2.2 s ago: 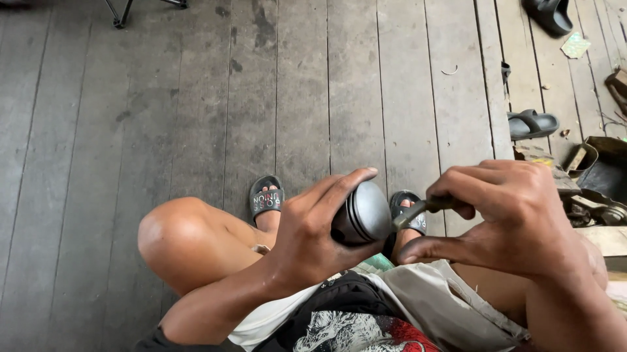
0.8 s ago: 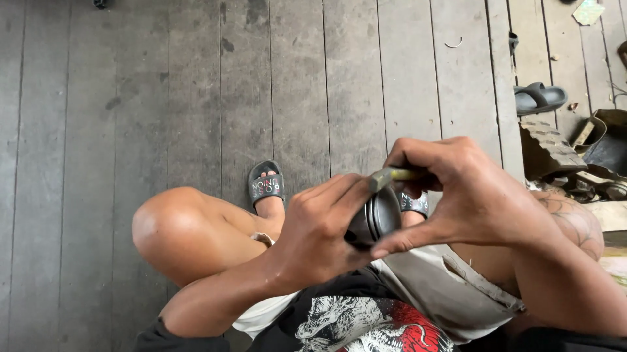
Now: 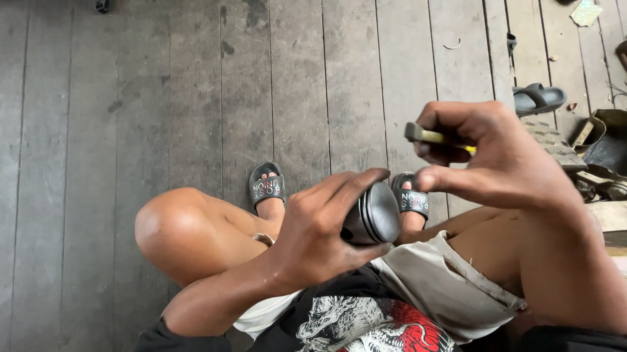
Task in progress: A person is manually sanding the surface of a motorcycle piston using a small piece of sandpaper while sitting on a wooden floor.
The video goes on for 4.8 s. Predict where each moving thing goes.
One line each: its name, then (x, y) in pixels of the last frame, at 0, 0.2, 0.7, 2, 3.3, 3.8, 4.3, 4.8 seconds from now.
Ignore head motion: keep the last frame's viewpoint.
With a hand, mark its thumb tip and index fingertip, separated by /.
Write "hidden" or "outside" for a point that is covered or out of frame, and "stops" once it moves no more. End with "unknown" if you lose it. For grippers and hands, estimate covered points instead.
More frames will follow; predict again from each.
yellow-handled tool with sandpaper: (434, 138) (441, 167) (419, 216) (389, 247) (404, 230) (415, 219) stops
left hand: (382, 242)/(384, 173) (381, 237)/(382, 170) (387, 236)/(387, 171) (378, 228)/(382, 169) stops
right hand: (410, 189)/(429, 166) (426, 219)/(432, 186) (399, 240)/(426, 213) (382, 251)/(429, 240) (386, 243)/(433, 228) (383, 242)/(430, 231) stops

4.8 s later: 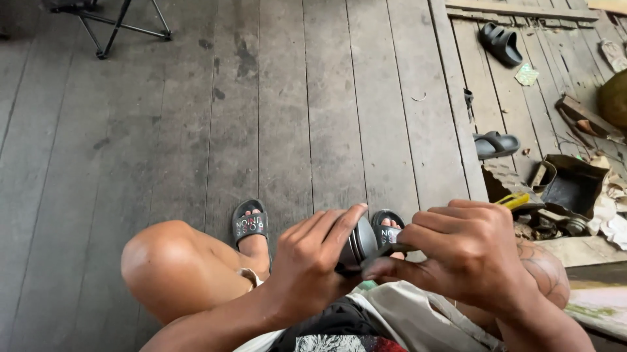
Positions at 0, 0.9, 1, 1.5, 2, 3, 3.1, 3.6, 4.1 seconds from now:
yellow-handled tool with sandpaper: (392, 249) (373, 269) (382, 257) (372, 273) (371, 277) (397, 256) (377, 273) (372, 278) (393, 253)
left hand: (358, 264)/(361, 205) (358, 264)/(359, 206) (370, 266)/(360, 207) (355, 262)/(362, 205) (350, 261)/(359, 202) (360, 263)/(360, 204) (357, 265)/(361, 205) (355, 265)/(361, 205) (367, 263)/(363, 206)
right hand: (364, 272)/(404, 261) (362, 276)/(397, 264) (360, 276)/(401, 266) (362, 278)/(407, 268) (363, 280)/(406, 270) (371, 271)/(416, 267) (363, 283)/(409, 271) (370, 284)/(408, 272) (370, 270)/(412, 260)

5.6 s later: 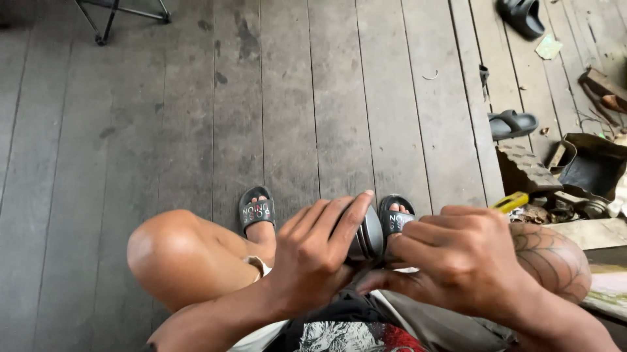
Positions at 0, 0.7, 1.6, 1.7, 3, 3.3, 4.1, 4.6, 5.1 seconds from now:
yellow-handled tool with sandpaper: (376, 264) (379, 263) (386, 252) (377, 265) (387, 259) (401, 251) (405, 244) (382, 261) (391, 250)
left hand: (361, 249)/(366, 189) (358, 246)/(365, 189) (359, 246)/(364, 190) (353, 241)/(360, 186) (399, 262)/(375, 200) (371, 269)/(375, 199) (378, 263)/(374, 197) (368, 264)/(372, 198) (379, 271)/(375, 202)
right hand: (369, 266)/(412, 254) (369, 266)/(418, 257) (366, 268)/(412, 254) (371, 264)/(407, 252) (387, 261)/(412, 250) (395, 253)/(421, 244) (393, 259)/(415, 250) (379, 265)/(417, 254) (387, 254)/(416, 246)

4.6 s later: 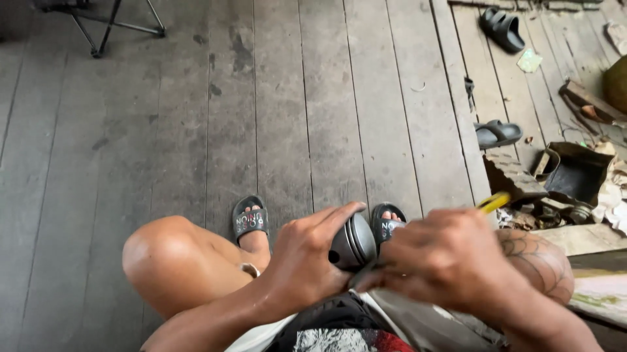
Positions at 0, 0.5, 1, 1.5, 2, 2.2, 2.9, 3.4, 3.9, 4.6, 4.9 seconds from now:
grey metal piston: (354, 242) (354, 246) (354, 244) (354, 244) (351, 246) (352, 248) (351, 251) (351, 248) (354, 251) (355, 255) (354, 256)
yellow-handled tool with sandpaper: (372, 267) (380, 256) (382, 258) (388, 248) (377, 261) (373, 266) (375, 261) (370, 270) (378, 263) (390, 265) (405, 246)
left hand: (359, 271)/(361, 205) (370, 277)/(365, 210) (364, 272)/(362, 207) (366, 272)/(362, 210) (379, 274)/(364, 214) (360, 272)/(361, 215) (368, 280)/(362, 216) (360, 278)/(361, 216) (361, 284)/(364, 216) (362, 281)/(364, 217) (371, 284)/(363, 217)
right hand: (370, 271)/(405, 259) (377, 260)/(404, 252) (377, 261)/(408, 253) (390, 248)/(410, 247) (369, 266)/(398, 258) (366, 271)/(399, 260) (368, 265)/(399, 258) (364, 279)/(389, 267) (373, 269)/(397, 257) (386, 265)/(422, 261) (396, 265)/(419, 258)

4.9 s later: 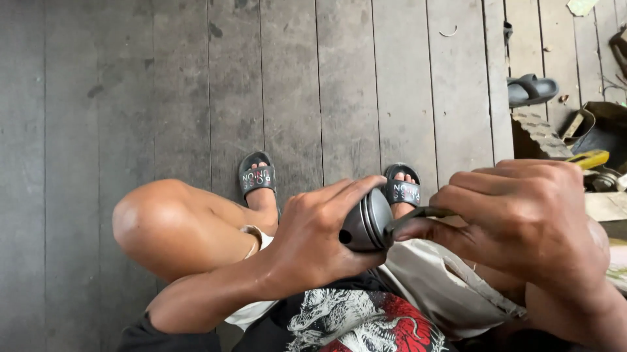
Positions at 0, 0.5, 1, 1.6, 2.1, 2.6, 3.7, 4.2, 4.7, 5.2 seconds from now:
yellow-handled tool with sandpaper: (423, 212) (415, 219) (400, 234) (405, 233) (417, 219) (404, 233) (392, 245) (419, 224) (425, 218) (416, 223)
left hand: (383, 251)/(379, 179) (392, 246)/(374, 177) (368, 236)/(371, 170) (362, 217)/(367, 167) (372, 234)/(369, 170) (385, 236)/(370, 170) (381, 234)/(370, 171) (378, 247)/(374, 173) (372, 246)/(375, 177) (404, 248)/(375, 183)
right hand: (412, 231)/(438, 226) (394, 242)/(426, 231) (379, 249)/(424, 232) (390, 237)/(431, 230) (393, 243)/(426, 235) (387, 249)/(420, 238) (389, 245)/(425, 238) (394, 240)/(435, 238) (382, 253)/(431, 247) (393, 245)/(426, 239)

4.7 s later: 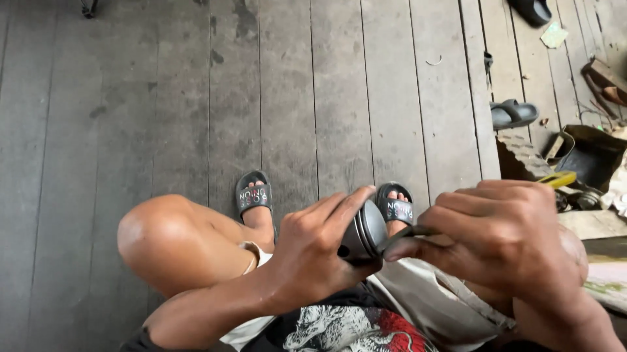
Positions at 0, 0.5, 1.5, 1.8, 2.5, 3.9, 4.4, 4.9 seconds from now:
grey metal piston: (362, 232) (359, 239) (359, 239) (358, 240) (359, 242) stops
yellow-handled tool with sandpaper: (413, 231) (406, 236) (399, 245) (379, 265) (380, 269) (389, 266) (398, 256) (413, 236)
left hand: (365, 258)/(367, 193) (395, 259)/(367, 198) (372, 260)/(367, 196) (365, 261)/(367, 197) (368, 263)/(370, 202) (374, 277)/(374, 208) stops
right hand: (375, 264)/(420, 258) (385, 257)/(416, 251) (385, 263)/(406, 248) (385, 264)/(411, 254) (376, 269)/(415, 259) (391, 265)/(424, 253) (388, 265)/(428, 257) (391, 253)/(423, 247)

